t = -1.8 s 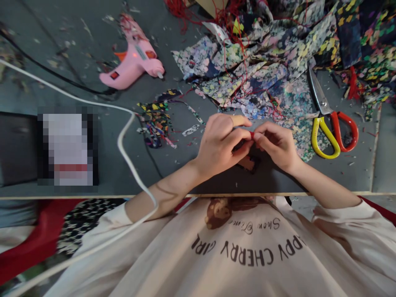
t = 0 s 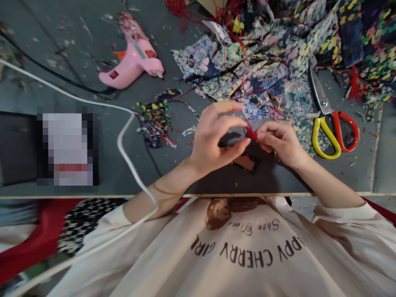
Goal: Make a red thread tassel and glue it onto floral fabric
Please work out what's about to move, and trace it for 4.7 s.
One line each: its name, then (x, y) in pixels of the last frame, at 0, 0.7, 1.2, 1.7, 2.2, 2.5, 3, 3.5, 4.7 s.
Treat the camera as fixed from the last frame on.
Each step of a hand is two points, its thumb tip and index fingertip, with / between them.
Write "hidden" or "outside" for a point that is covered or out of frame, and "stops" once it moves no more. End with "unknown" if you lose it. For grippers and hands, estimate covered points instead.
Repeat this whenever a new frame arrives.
left hand: (248, 137)/(246, 127) (245, 136)/(247, 137) (247, 136)/(246, 137) (251, 137)/(247, 138) (249, 137)/(254, 130) (251, 139)/(257, 133) (249, 139)/(255, 138) (247, 136)/(251, 138) (247, 136)/(250, 138)
right hand: (253, 135)/(259, 142) (251, 133)/(256, 141) (252, 132)/(255, 140) (253, 130)/(255, 138) (253, 134)/(255, 141) (253, 136)/(256, 144) (253, 137)/(257, 144) (251, 136)/(253, 144) (255, 139)/(251, 140)

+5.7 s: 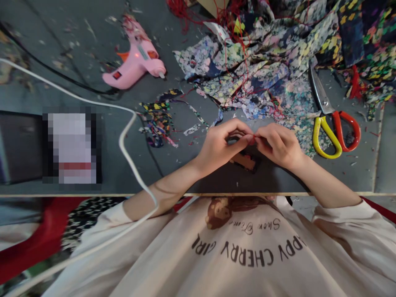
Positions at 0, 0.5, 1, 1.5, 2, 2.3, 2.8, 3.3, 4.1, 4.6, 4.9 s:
red thread tassel: (249, 136) (249, 138) (250, 137) (243, 138) (242, 137) (241, 137) (243, 139) (252, 139) (240, 137) stops
left hand: (257, 137)/(252, 139) (262, 140)/(249, 136) (261, 141)/(248, 135) (263, 144)/(249, 136) (260, 142)/(249, 135) (252, 139)/(249, 137) (246, 140)/(251, 140) (248, 139)/(255, 141) (252, 140)/(250, 138) (258, 141)/(248, 137) (262, 140)/(248, 134)

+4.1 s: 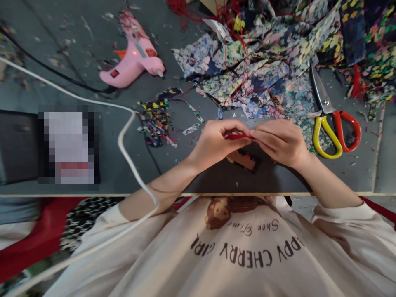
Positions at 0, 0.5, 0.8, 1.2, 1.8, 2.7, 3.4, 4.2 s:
left hand: (252, 140)/(250, 138) (258, 141)/(248, 137) (262, 140)/(248, 134) (263, 142)/(244, 128) (263, 140)/(249, 131) (262, 139)/(249, 136) (262, 140)/(246, 136) (247, 139)/(249, 138)
right hand: (258, 139)/(249, 138) (254, 138)/(253, 140) (255, 136)/(254, 140) (252, 134)/(256, 139) (251, 133)/(256, 136) (251, 134)/(255, 141) (255, 137)/(251, 138) (254, 135)/(255, 143)

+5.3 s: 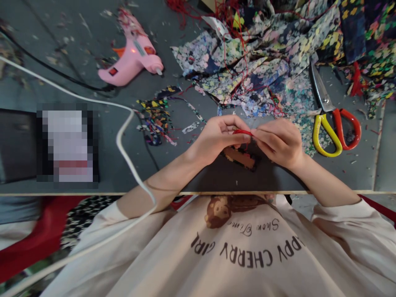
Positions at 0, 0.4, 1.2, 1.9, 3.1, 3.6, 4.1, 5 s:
red thread tassel: (243, 132) (243, 132) (242, 135) (241, 133) (248, 130) (252, 129) (251, 129) (242, 133)
left hand: (257, 141)/(245, 136) (260, 139)/(244, 134) (257, 140)/(243, 129) (258, 139)/(248, 134) (249, 131)/(251, 127) (248, 136)/(250, 135) (250, 135)/(246, 140) (252, 137)/(249, 138)
right hand: (255, 136)/(249, 136) (255, 136)/(250, 139) (255, 137)/(251, 143) (254, 136)/(252, 143) (256, 133)/(256, 141) (255, 130)/(255, 139) (255, 129)/(255, 138) (252, 135)/(255, 144)

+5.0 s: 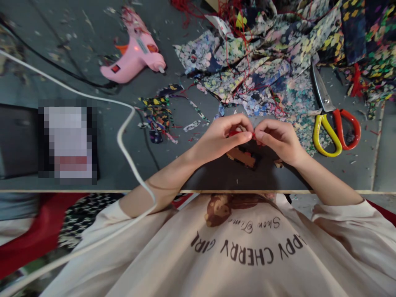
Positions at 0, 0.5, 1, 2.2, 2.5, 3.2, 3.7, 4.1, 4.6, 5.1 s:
left hand: (254, 135)/(251, 137) (257, 139)/(248, 139) (251, 138)/(246, 139) (258, 137)/(247, 138) (256, 137)/(250, 139) (260, 136)/(251, 139) (258, 133)/(251, 132) (260, 133)/(250, 133) (260, 134)/(250, 135) (248, 124)/(252, 115)
right hand: (253, 134)/(256, 142) (252, 134)/(256, 141) (253, 132)/(254, 142) (254, 132)/(256, 143) (255, 134)/(258, 142) (257, 136)/(261, 143) (255, 134)/(260, 142) (259, 131)/(256, 134) (259, 137)/(250, 136) (262, 134)/(253, 133)

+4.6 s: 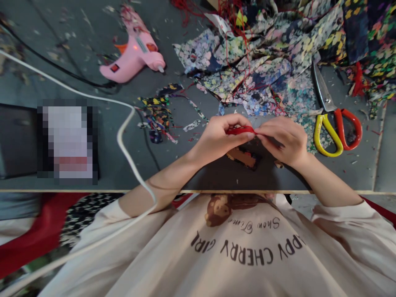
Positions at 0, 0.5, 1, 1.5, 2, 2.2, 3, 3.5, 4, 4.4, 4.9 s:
red thread tassel: (243, 130) (249, 128) (251, 128) (254, 126) (252, 128) (253, 129) (252, 131) stops
left hand: (260, 134)/(250, 135) (248, 125)/(252, 114) (247, 126)/(248, 128) (250, 135)/(252, 133) (251, 136)/(253, 141) (252, 137)/(254, 139) (255, 136)/(252, 142) (257, 135)/(250, 143) (252, 136)/(252, 141) stops
right hand: (259, 137)/(250, 136) (262, 134)/(254, 133) (260, 134)/(256, 133) (258, 132)/(257, 130) (257, 133)/(256, 132) (257, 133)/(256, 132) (257, 134)/(254, 134) (257, 134)/(253, 134) (258, 133)/(254, 135) stops

